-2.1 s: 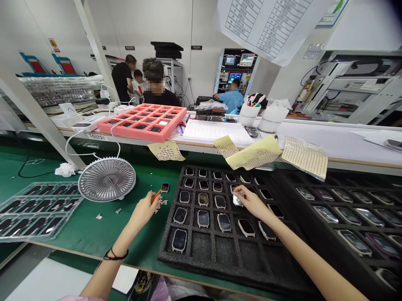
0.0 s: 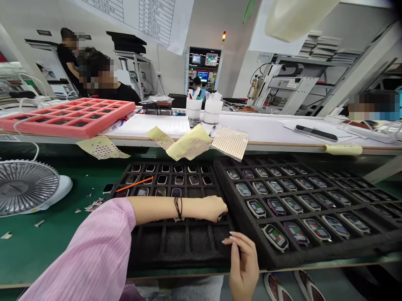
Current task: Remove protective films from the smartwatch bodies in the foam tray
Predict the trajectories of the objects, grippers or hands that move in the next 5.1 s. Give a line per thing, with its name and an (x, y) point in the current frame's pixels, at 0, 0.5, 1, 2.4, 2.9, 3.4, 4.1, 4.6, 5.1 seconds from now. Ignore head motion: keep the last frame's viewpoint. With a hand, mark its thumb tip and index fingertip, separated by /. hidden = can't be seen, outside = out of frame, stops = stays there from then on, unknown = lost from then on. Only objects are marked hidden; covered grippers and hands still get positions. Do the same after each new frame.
stack of smartwatch bodies: (220, 217) (203, 213) (188, 207) (102, 233) (84, 242) (85, 246) (47, 299) (56, 296) (106, 245)
left hand: (217, 218)/(221, 217) (200, 219)/(206, 208) (189, 216)/(193, 199) (85, 213)/(87, 215) (35, 263)/(38, 262) (46, 273)/(55, 271) outside outside (99, 211)/(102, 208)
right hand: (235, 247)/(229, 238) (232, 250)/(226, 241) (204, 226)/(207, 210) (102, 221)/(107, 211) (85, 227)/(86, 218) (81, 233)/(97, 215) (43, 287)/(74, 247) (48, 286)/(81, 247) (103, 234)/(125, 208)

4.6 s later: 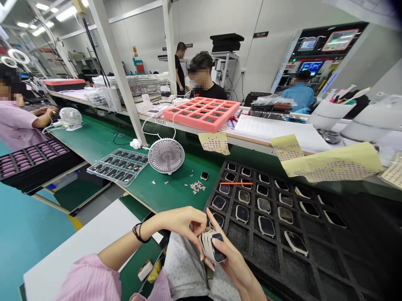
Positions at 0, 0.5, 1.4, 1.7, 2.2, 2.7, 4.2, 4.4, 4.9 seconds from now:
stack of smartwatch bodies: (213, 246) (243, 229) (240, 221) (237, 221) (235, 223) (236, 229) (239, 219) stops
left hand: (206, 255)/(195, 237) (204, 188)/(204, 187) (231, 209)/(234, 204) (229, 209)/(231, 203) (227, 212)/(229, 207) (220, 223)/(234, 216) (210, 190)/(211, 190) (233, 214)/(236, 214) (233, 214)/(236, 213)
right hand: (212, 236)/(207, 214) (251, 221)/(250, 202) (247, 219)/(256, 203) (241, 221)/(255, 205) (235, 227)/(253, 208) (238, 232)/(257, 214) (245, 216)/(253, 201) (243, 218)/(251, 203) (245, 220)/(256, 206)

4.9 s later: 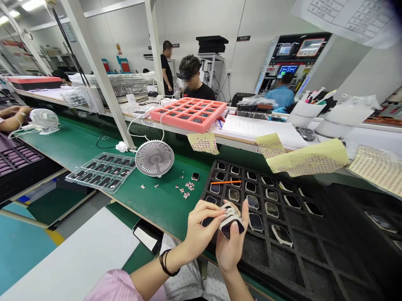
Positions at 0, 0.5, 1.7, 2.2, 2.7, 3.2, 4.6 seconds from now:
stack of smartwatch bodies: (231, 221) (228, 217) (231, 216) (236, 218) (233, 216) (220, 218) (253, 228)
left hand: (223, 215)/(227, 214) (214, 224)/(225, 216) (227, 207)/(223, 205) (231, 218)/(237, 212) (224, 232)/(232, 204) (221, 223)/(226, 206) (202, 199)/(207, 193)
right hand: (235, 220)/(245, 204) (231, 216)/(243, 203) (236, 214)/(244, 199) (238, 217)/(251, 203) (231, 214)/(248, 195) (221, 218)/(240, 192) (251, 225)/(247, 212)

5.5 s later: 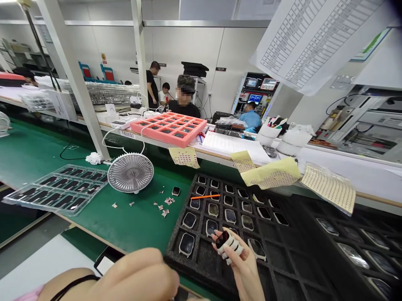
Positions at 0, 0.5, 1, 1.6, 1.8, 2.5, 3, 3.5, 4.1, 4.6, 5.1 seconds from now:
stack of smartwatch bodies: (229, 246) (228, 246) (247, 250) (300, 254) stops
silver smartwatch body: hidden hidden hidden (264, 216) (277, 222) (276, 225) (277, 225) (277, 226) (276, 227) (276, 227) hidden
right hand: (226, 245)/(224, 229) (225, 245)/(224, 229) (242, 250)/(241, 233) (298, 247)/(290, 237) (296, 245)/(288, 237) (295, 247)/(287, 236) stops

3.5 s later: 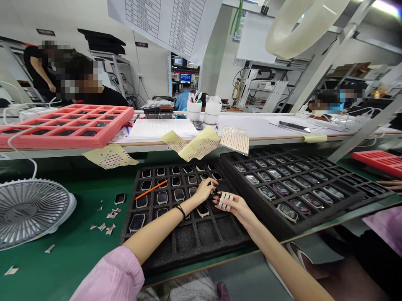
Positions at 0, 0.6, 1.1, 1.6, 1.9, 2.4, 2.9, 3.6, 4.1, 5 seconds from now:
stack of smartwatch bodies: (224, 201) (224, 202) (224, 202) (225, 202) (224, 201) (224, 198) (220, 184) hidden hidden hidden
left hand: (213, 189)/(217, 186) (213, 189)/(217, 185) (213, 189)/(217, 186) (216, 191)/(218, 187) (217, 203)/(228, 188) (227, 208)/(230, 191) (228, 192)/(224, 180) (222, 192)/(224, 187) (202, 216)/(212, 207) (135, 265)/(143, 244)
right hand: (222, 199)/(219, 193) (221, 200)/(218, 193) (221, 200)/(218, 194) (221, 200)/(218, 194) (222, 199)/(218, 195) (229, 190)/(225, 188) (233, 194)/(231, 187) (232, 202)/(227, 191) (221, 218)/(216, 204) (177, 235)/(172, 221)

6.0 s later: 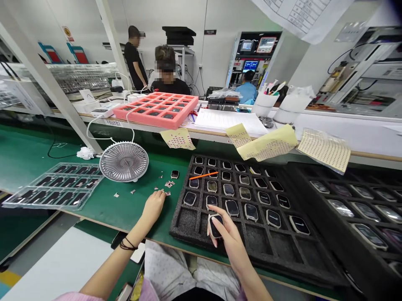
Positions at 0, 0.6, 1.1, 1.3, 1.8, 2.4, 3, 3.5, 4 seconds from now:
silver smartwatch body: (215, 227) (214, 230) (213, 244) (208, 245) (211, 242) (282, 236) (286, 230) (291, 233) (283, 232)
small bunch of smartwatch bodies: (251, 212) (251, 212) (251, 212) (251, 212) (251, 212) (251, 213) (250, 211) (250, 211) (251, 200)
left hand: (165, 197)/(166, 198) (202, 236)/(211, 236) (205, 247)/(209, 240) (204, 252)/(205, 238) (208, 251)/(215, 234) (251, 216)/(258, 213) (248, 213)/(258, 213) (252, 219)/(258, 211) (256, 211)/(256, 199)
right hand: (214, 217)/(208, 207) (210, 221)/(202, 218) (205, 229)/(196, 226) (202, 234)/(195, 227) (206, 232)/(198, 219) (285, 224)/(273, 215) (295, 230)/(287, 212) (301, 232)/(293, 214) (293, 230)/(285, 213)

